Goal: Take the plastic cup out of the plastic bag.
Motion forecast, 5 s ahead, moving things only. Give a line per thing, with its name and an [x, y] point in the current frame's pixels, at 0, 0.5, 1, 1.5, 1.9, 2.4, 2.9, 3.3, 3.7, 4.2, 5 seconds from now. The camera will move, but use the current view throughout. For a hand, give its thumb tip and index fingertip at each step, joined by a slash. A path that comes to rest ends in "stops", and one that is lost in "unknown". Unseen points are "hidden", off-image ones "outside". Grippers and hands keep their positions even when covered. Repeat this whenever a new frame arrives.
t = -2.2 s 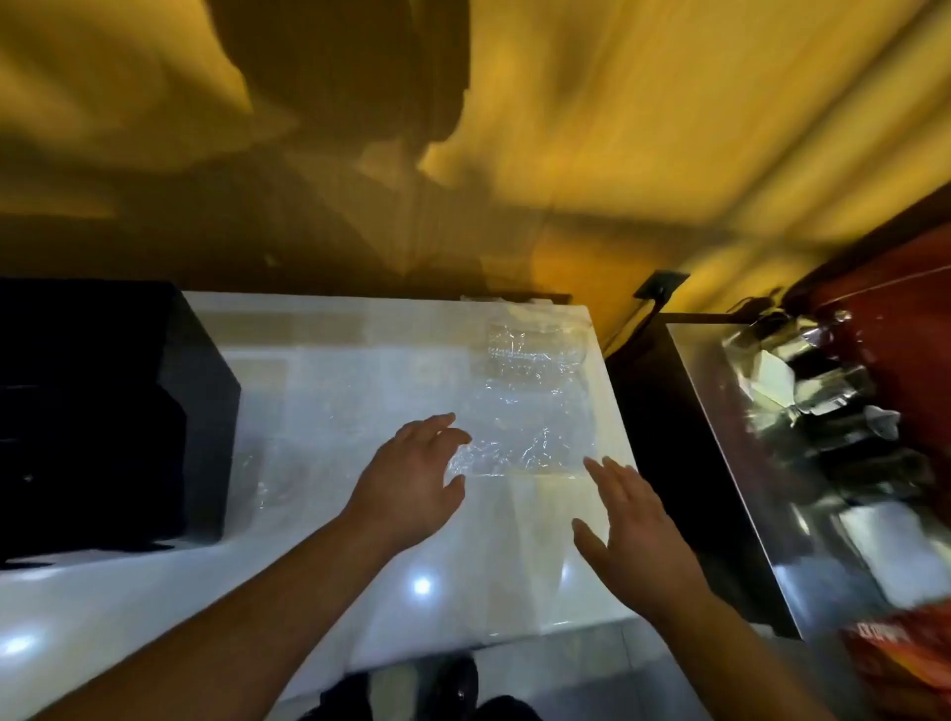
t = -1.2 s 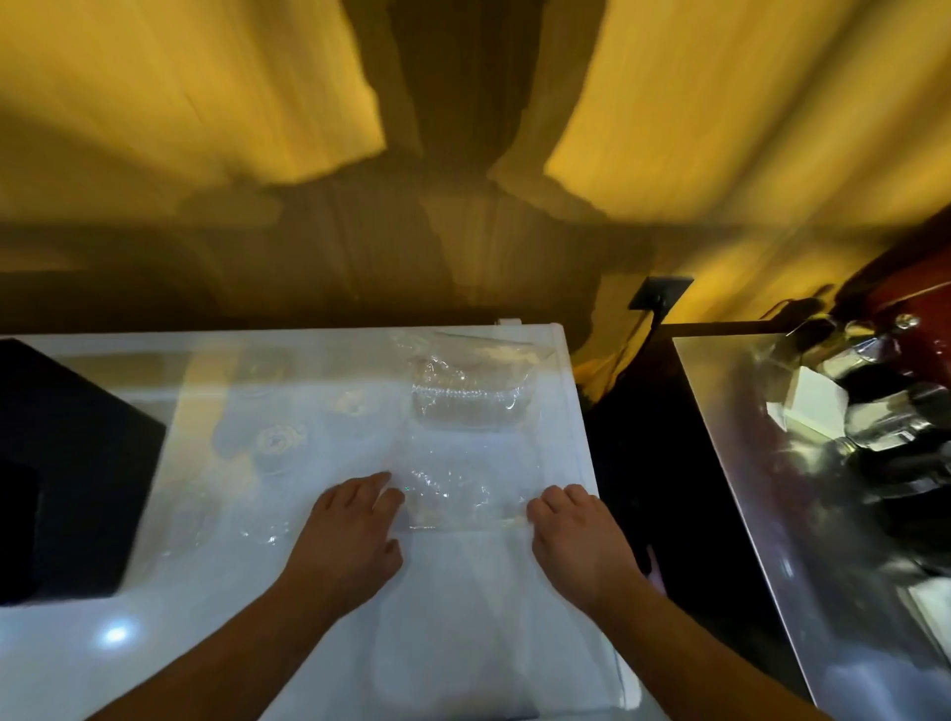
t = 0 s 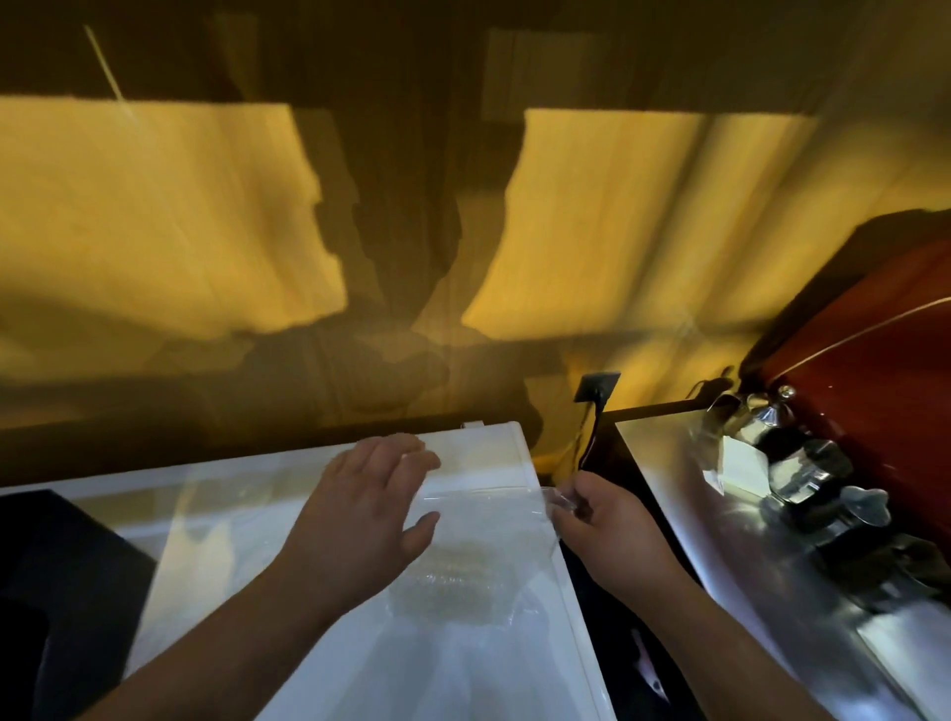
clear plastic bag: [475, 550] [514, 594] [504, 580] [505, 591] [506, 591] [471, 565] [466, 558] [450, 553] [451, 540] [455, 533] [431, 521]
stack of clear plastic cups: [450, 583] hidden hidden hidden hidden [451, 587] [443, 587] [444, 585] [453, 576] [454, 581] [431, 579]
left hand: [431, 526]/[427, 475] [509, 572]/[519, 527] [500, 564]/[499, 526] [527, 534]/[521, 512] [538, 501]/[537, 481] [431, 537]/[425, 516] [410, 520]/[399, 516] [386, 495]/[376, 489] [379, 515]/[351, 544] [440, 462]/[429, 452] [416, 467]/[413, 485]
right hand: [547, 502]/[553, 511] [533, 513]/[541, 526] [525, 542]/[527, 528] [524, 522]/[529, 528] [539, 527]/[543, 536] [516, 514]/[526, 537] [531, 548]/[526, 554] [528, 520]/[529, 525] [511, 474]/[521, 467] [488, 511]/[502, 539] [439, 499]/[441, 507]

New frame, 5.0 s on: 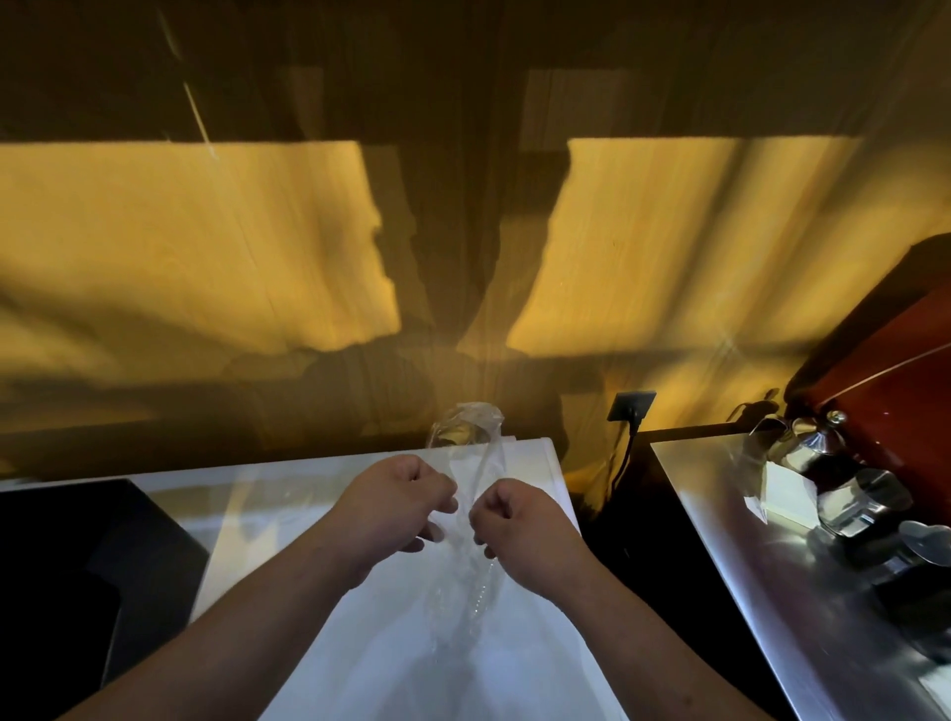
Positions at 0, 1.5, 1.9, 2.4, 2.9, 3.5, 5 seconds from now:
clear plastic bag: [464, 528] [484, 514] [487, 518] [484, 537] [478, 539] [470, 536] [481, 594]
stack of clear plastic cups: [461, 587] [481, 565] [481, 563] [484, 574] [479, 569] [471, 572] [488, 594]
left hand: [451, 474]/[447, 490] [448, 457]/[418, 470] [445, 462]/[415, 459] [438, 511]/[423, 464] [444, 483]/[416, 488] [412, 477]/[396, 494] [408, 545]/[412, 556]
right hand: [472, 506]/[473, 514] [525, 470]/[542, 463] [538, 457]/[555, 454] [535, 503]/[550, 434] [502, 495]/[525, 451] [517, 471]/[536, 475] [479, 607]/[463, 532]

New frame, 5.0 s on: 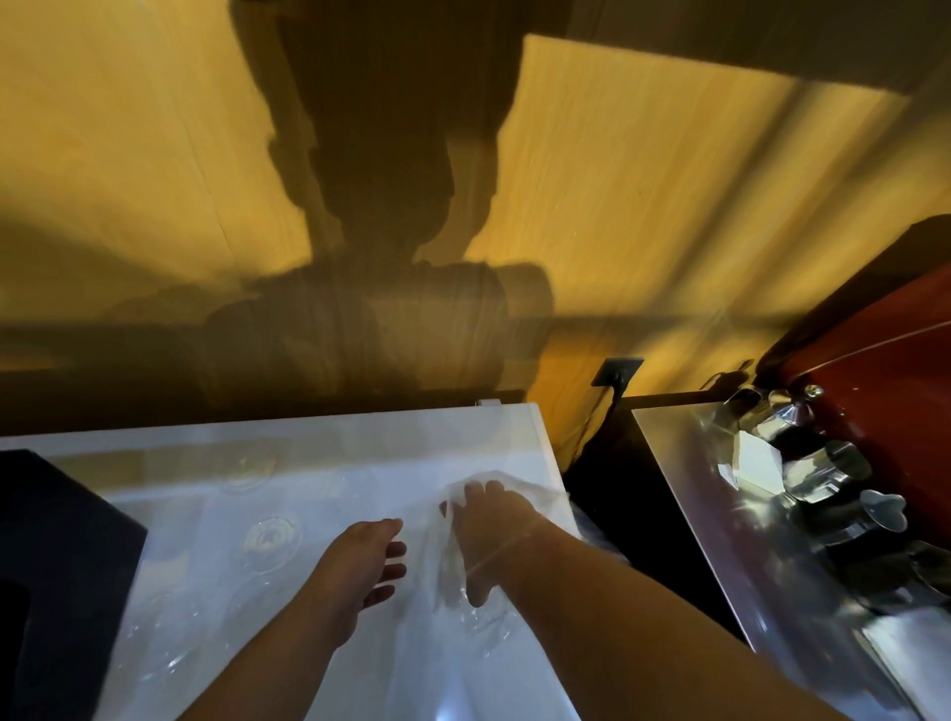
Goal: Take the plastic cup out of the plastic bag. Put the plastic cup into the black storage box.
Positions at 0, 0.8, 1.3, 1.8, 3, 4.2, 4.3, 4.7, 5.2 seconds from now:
clear plastic bag: [475, 572] [479, 569] [461, 537] [404, 520] hidden [379, 501] stops
stack of clear plastic cups: [483, 572] [480, 565] [478, 558] [471, 524] [298, 466] [117, 706] outside outside hidden
left hand: [394, 522]/[398, 533] [423, 505]/[446, 534] [416, 492]/[437, 501] [351, 531]/[362, 531] [252, 558]/[210, 441] outside/[84, 595] outside/[42, 638] outside unknown

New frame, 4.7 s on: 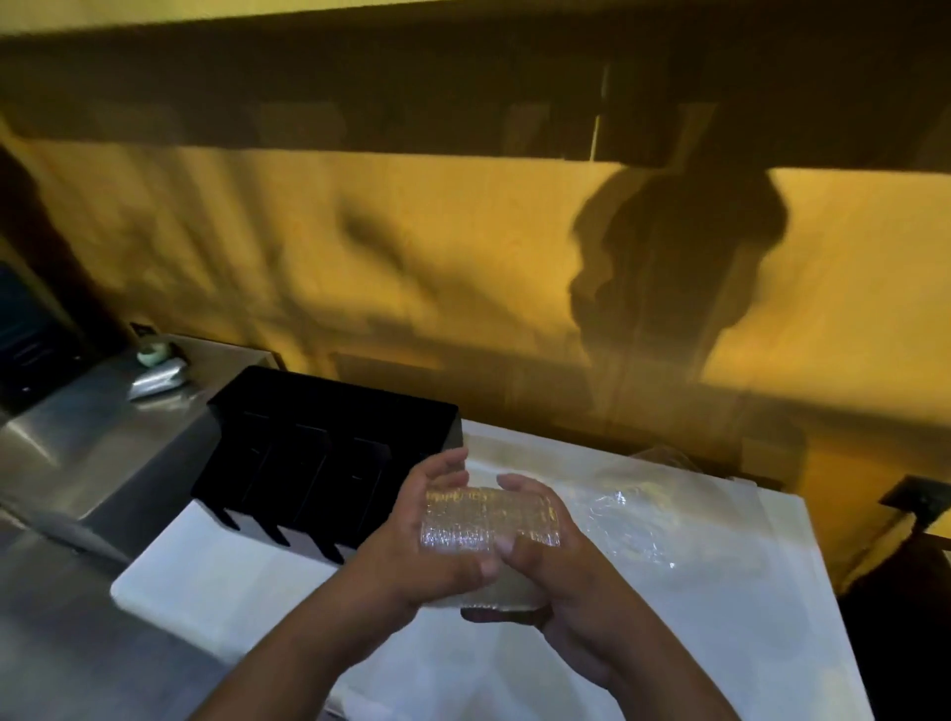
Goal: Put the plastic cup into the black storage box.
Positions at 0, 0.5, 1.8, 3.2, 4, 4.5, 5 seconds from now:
stack of clear plastic cups: [489, 543] [183, 533] [168, 458] [135, 438] [138, 445] [145, 455] [127, 431]
left hand: [489, 578]/[467, 469] [169, 556]/[203, 467] [158, 470]/[191, 421] [110, 435]/[151, 408] [92, 434]/[141, 412] [98, 445]/[138, 418] [117, 450]/[148, 407]
right hand: [479, 534]/[485, 487] [153, 519]/[222, 471] [133, 443]/[193, 429] [129, 434]/[180, 427] [188, 492]/[216, 434] [208, 511]/[221, 439] [145, 426]/[172, 422]

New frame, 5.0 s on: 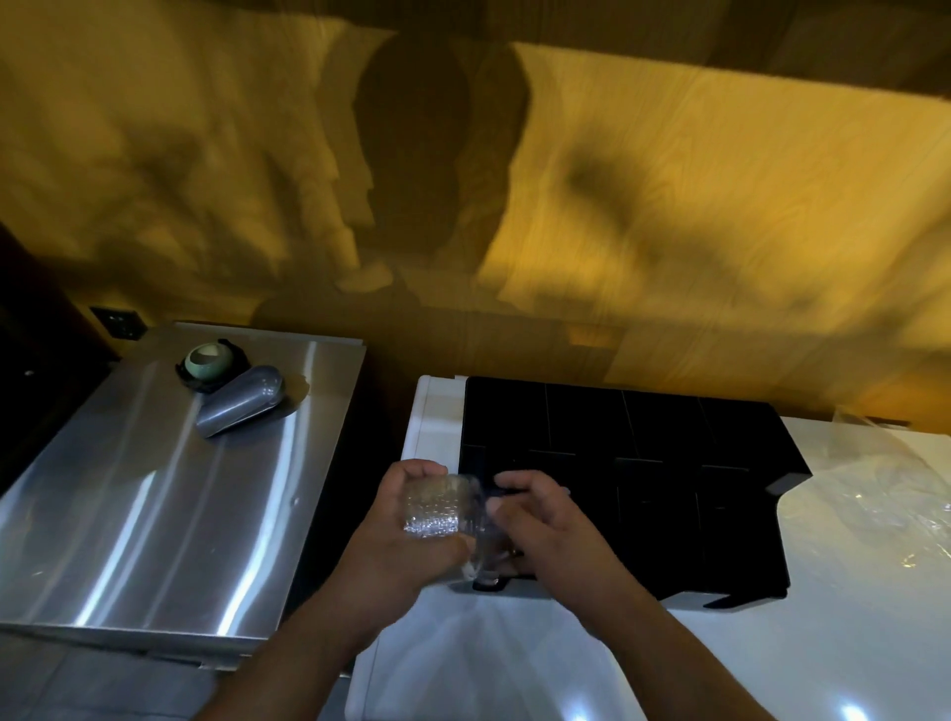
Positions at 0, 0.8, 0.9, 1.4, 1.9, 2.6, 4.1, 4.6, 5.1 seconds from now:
stack of clear plastic cups: [444, 520] [500, 517] [499, 518] [490, 517] [484, 513] [461, 513] [512, 519] [512, 506] [511, 502]
left hand: [476, 559]/[453, 475] [525, 560]/[499, 466] [524, 560]/[497, 466] [503, 534]/[480, 460] [506, 541]/[483, 462] [469, 499]/[449, 444] [518, 503]/[523, 468] [512, 482]/[529, 483] [506, 483]/[517, 473]
right hand: [484, 509]/[483, 489] [498, 511]/[494, 487] [499, 513]/[493, 488] [499, 509]/[493, 486] [491, 498]/[481, 484] [480, 571]/[480, 482] [473, 566]/[508, 499] [475, 541]/[516, 494] [482, 545]/[519, 492]

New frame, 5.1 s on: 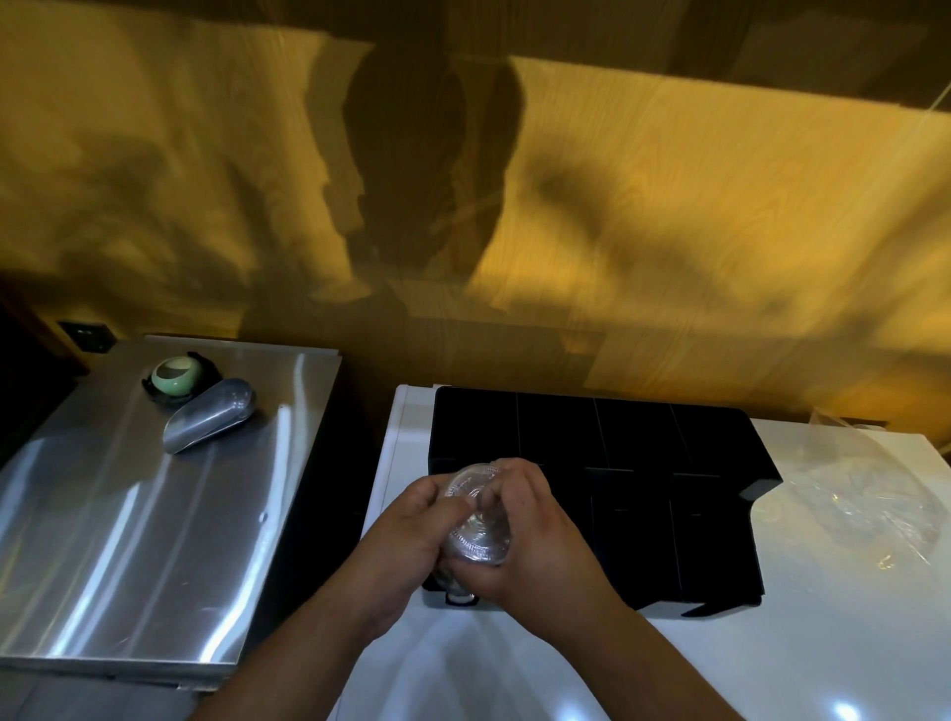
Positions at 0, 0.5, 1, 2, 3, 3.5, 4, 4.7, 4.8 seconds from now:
stack of clear plastic cups: [475, 517] [474, 523] [459, 542] stops
left hand: [471, 498]/[484, 486] [467, 515]/[448, 488] [442, 564]/[434, 545] [467, 629]/[463, 595] [450, 603]/[446, 550] [467, 598]/[458, 521] [486, 615]/[482, 607] outside outside
right hand: [443, 563]/[482, 507] [445, 562]/[483, 514] [446, 574]/[476, 526] [489, 595]/[486, 544] [487, 574]/[486, 534] [478, 579]/[481, 528] [533, 580]/[526, 583] outside outside

